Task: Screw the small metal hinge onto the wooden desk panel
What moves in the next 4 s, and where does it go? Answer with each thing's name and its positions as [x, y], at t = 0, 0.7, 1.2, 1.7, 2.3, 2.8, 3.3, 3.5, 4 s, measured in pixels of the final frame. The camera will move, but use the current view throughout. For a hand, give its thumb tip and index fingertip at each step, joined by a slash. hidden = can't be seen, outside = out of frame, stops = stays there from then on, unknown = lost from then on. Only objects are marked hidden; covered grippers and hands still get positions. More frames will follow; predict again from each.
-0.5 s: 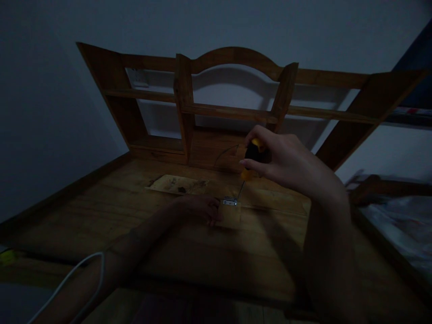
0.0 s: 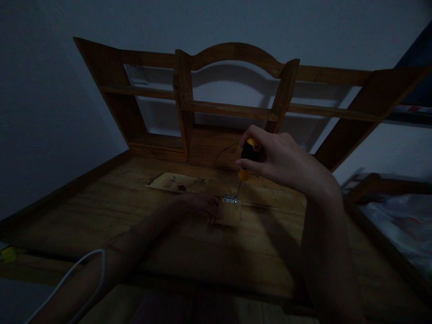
right hand: [240, 164]/[240, 147] [240, 165]/[241, 149] [239, 163]/[239, 147] [237, 164]/[238, 147] [238, 163]/[239, 148] [237, 164]/[239, 149] [236, 162]/[238, 160] [232, 158]/[236, 154] [233, 156]/[235, 151]

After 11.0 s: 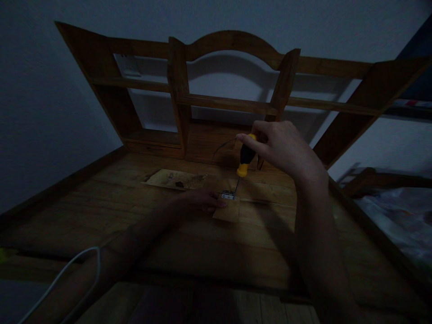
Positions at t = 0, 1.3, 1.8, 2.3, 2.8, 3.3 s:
right hand: [241, 137]/[251, 145] [237, 145]/[238, 148] [245, 144]/[241, 141] [246, 145]/[242, 139] [246, 147]/[239, 139] [245, 144]/[240, 134]

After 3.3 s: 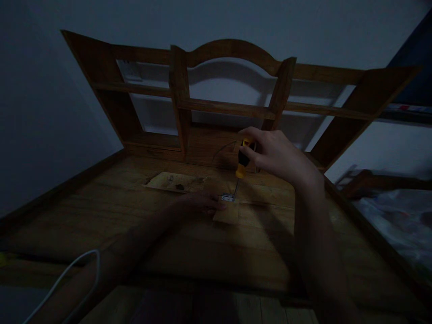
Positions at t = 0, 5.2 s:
left hand: [228, 208]/[217, 212] [227, 193]/[216, 200]
right hand: [245, 148]/[239, 137] [243, 140]/[245, 150]

